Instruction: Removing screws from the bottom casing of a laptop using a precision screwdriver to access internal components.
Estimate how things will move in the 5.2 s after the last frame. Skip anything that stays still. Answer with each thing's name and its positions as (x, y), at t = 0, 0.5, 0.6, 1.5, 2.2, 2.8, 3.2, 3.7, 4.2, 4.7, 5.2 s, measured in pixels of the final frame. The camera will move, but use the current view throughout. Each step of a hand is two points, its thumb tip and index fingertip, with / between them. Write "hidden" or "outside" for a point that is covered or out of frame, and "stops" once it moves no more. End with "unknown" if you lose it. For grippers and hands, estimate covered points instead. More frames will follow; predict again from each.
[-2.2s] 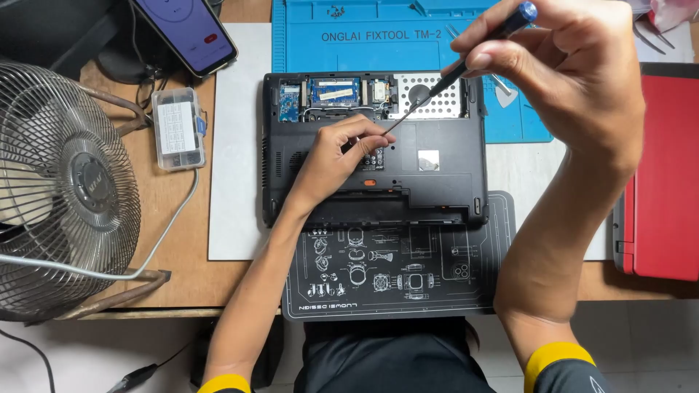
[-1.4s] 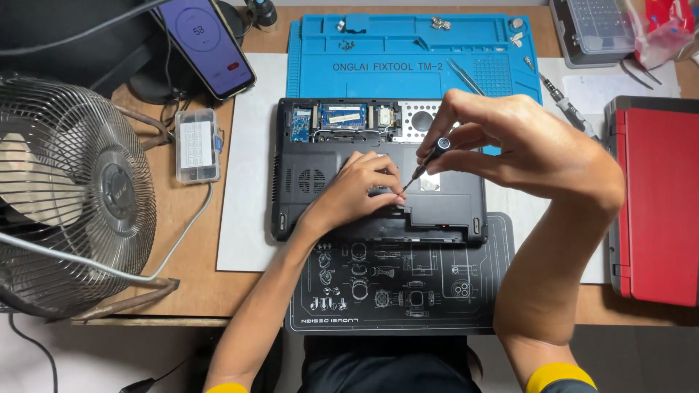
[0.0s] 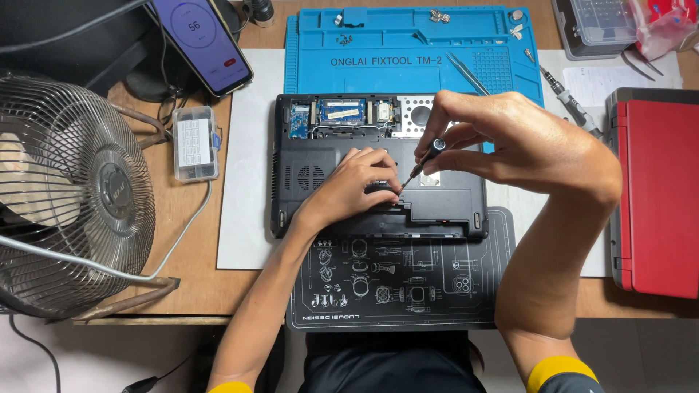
black precision screwdriver with blue cap: (423, 164) (421, 169) (421, 172) (428, 174) (431, 172) (435, 169) (432, 174) (434, 178) (433, 183) (420, 172) (376, 150)
left hand: (400, 200)/(395, 197) (400, 199)/(396, 198) (400, 201)/(396, 198) (423, 189)/(412, 181) (425, 191)/(422, 179) (424, 188)/(426, 180) (426, 197)/(423, 179) (427, 196)/(427, 184) (424, 195)/(430, 187) (405, 179)/(416, 167) (329, 158)/(339, 148)
right hand: (430, 170)/(430, 151) (429, 181)/(425, 162) (430, 188)/(431, 164) (405, 194)/(426, 179) (424, 199)/(445, 173) (436, 186)/(433, 166) (442, 181)/(437, 169) (443, 188)/(454, 173) (444, 193)/(443, 184) (424, 184)/(416, 177) (376, 164)/(364, 152)

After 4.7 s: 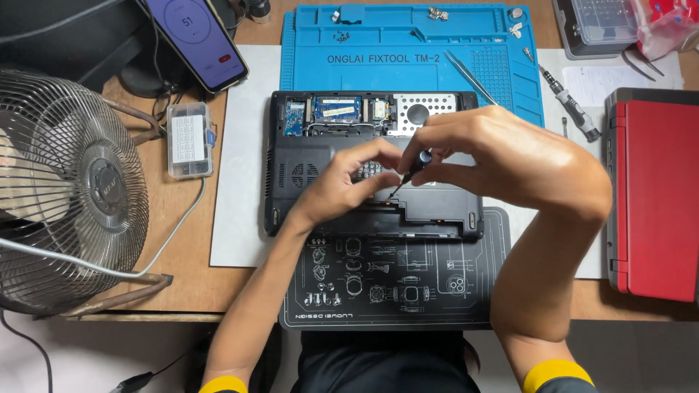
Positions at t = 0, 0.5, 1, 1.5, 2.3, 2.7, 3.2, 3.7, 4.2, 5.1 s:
black precision screwdriver with blue cap: (412, 172) (366, 149) (360, 138) (358, 145) (370, 128) (372, 125) (371, 126) (370, 127) (368, 129) (357, 140)
left hand: (398, 179)/(410, 167) (324, 157)/(334, 147) (338, 164)/(338, 149) (341, 167)/(339, 156) (325, 149)/(331, 145) (326, 149)/(331, 140) (324, 150)/(327, 142) (330, 154)/(332, 146) (341, 166)/(340, 158) (311, 162)/(335, 145)
right hand: (416, 184)/(408, 178) (366, 164)/(355, 151) (363, 153)/(353, 138) (360, 155)/(353, 145) (378, 139)/(371, 123) (377, 135)/(371, 121) (376, 138)/(367, 122) (374, 139)/(367, 123) (368, 137)/(371, 120) (353, 149)/(353, 130)

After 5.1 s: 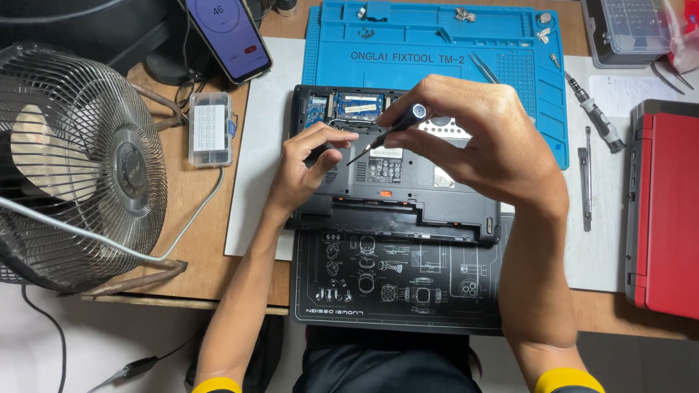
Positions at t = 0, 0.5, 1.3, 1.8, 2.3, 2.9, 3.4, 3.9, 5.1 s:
black precision screwdriver with blue cap: (389, 134) (380, 143) (356, 157) (357, 155) (350, 159) (350, 155) (355, 160) (356, 168) (351, 164)
left hand: (337, 155)/(358, 140) (333, 151)/(356, 140) (337, 156)/(354, 161) (340, 158)/(353, 162) (342, 161)/(355, 164) (349, 172)/(355, 168) (356, 177)/(354, 178) (352, 180)/(353, 185) (350, 178)/(363, 186)
right hand: (385, 143)/(386, 124) (377, 153)/(379, 134) (348, 174)/(345, 157) (349, 173)/(347, 159) (345, 175)/(348, 162) (336, 175)/(357, 146) (349, 177)/(363, 155) (341, 186)/(368, 163) (345, 179)/(358, 164)

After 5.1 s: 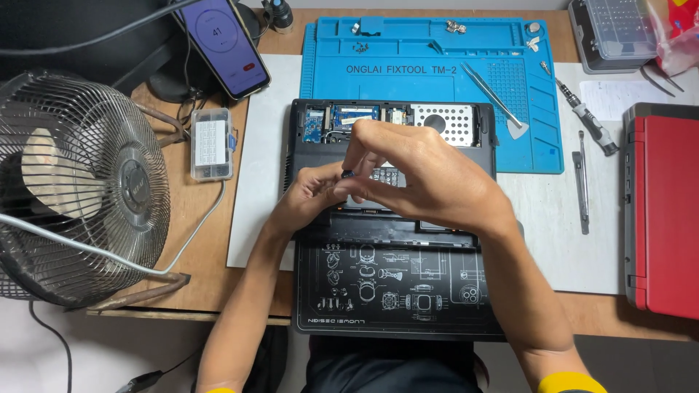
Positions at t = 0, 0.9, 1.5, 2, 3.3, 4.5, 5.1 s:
black precision screwdriver with blue cap: (346, 176) (347, 178) (410, 115) (428, 72) (420, 50) (412, 60) (408, 59)
left hand: (348, 188)/(361, 195) (334, 189)/(361, 194) (348, 121)/(364, 125) (319, 68)/(329, 82) (357, 65)/(358, 43) (361, 73)/(364, 46) (359, 69)/(362, 52)
right hand: (341, 190)/(354, 175) (335, 206)/(353, 179) (396, 129)/(396, 124) (425, 85)/(415, 79) (432, 53)/(424, 57) (424, 72)/(412, 62) (420, 74)/(408, 63)

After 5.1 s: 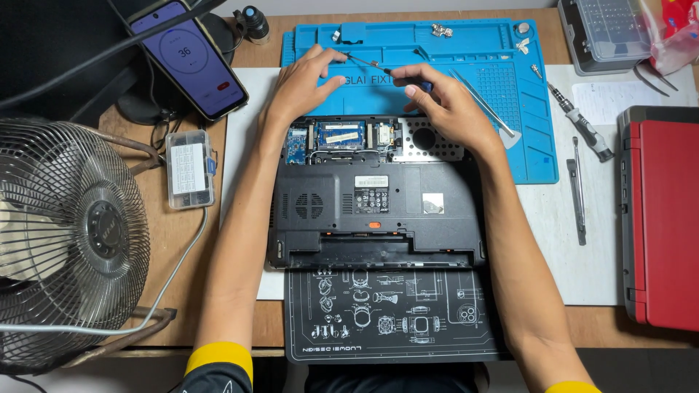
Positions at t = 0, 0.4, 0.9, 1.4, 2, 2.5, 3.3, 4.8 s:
black precision screwdriver with blue cap: (393, 72) (410, 66) (424, 76) (410, 124) (415, 132) (409, 137) (398, 141) (406, 85)
left hand: (342, 79)/(344, 60) (340, 74)/(343, 59) (332, 92)/(334, 80) (349, 174)/(342, 158) (351, 175)/(347, 170) (351, 175)/(349, 171) (351, 174)/(349, 169) (344, 168)/(335, 173)
right hand: (406, 88)/(393, 76) (426, 74)/(413, 65) (456, 65)/(438, 66) (428, 106)/(409, 117) (433, 112)/(417, 130) (417, 116)/(409, 130) (405, 128)/(405, 141) (404, 74)/(420, 52)

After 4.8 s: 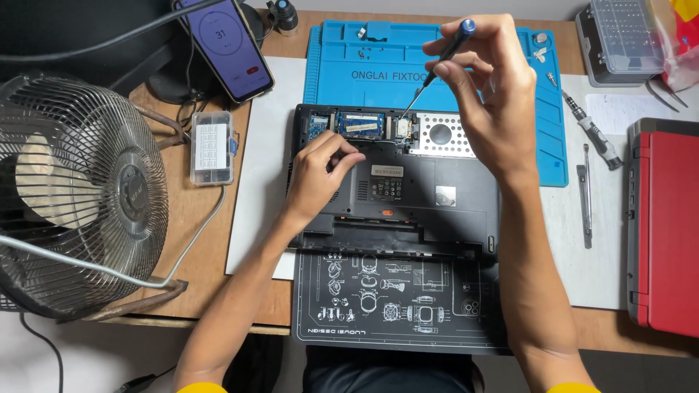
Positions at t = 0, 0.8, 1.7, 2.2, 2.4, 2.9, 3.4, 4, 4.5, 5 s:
right hand: (434, 59)/(453, 39) (437, 53)/(467, 29) (436, 55)/(459, 29) (428, 55)/(460, 27) (438, 50)/(464, 32) (445, 47)/(467, 30) (443, 48)/(461, 29) (441, 49)/(459, 30) (435, 49)/(471, 38) (443, 49)/(465, 35)

